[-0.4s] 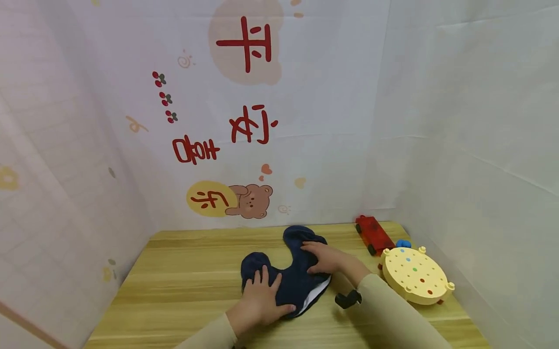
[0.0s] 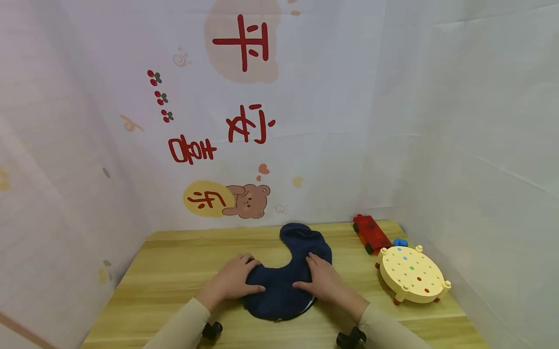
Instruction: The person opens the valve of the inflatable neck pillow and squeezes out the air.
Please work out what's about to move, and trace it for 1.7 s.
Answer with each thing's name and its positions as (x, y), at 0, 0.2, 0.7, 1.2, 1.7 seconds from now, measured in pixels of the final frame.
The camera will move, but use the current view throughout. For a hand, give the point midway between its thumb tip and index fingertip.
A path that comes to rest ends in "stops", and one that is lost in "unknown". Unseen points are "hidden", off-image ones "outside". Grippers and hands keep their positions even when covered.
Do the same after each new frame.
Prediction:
navy blue inflatable neck pillow: (293, 278) (299, 276) (297, 269) (300, 258) (291, 254)
left hand: (264, 280) (272, 302) (280, 278) (262, 269) (270, 277)
right hand: (301, 273) (304, 265) (301, 279) (318, 280) (308, 268)

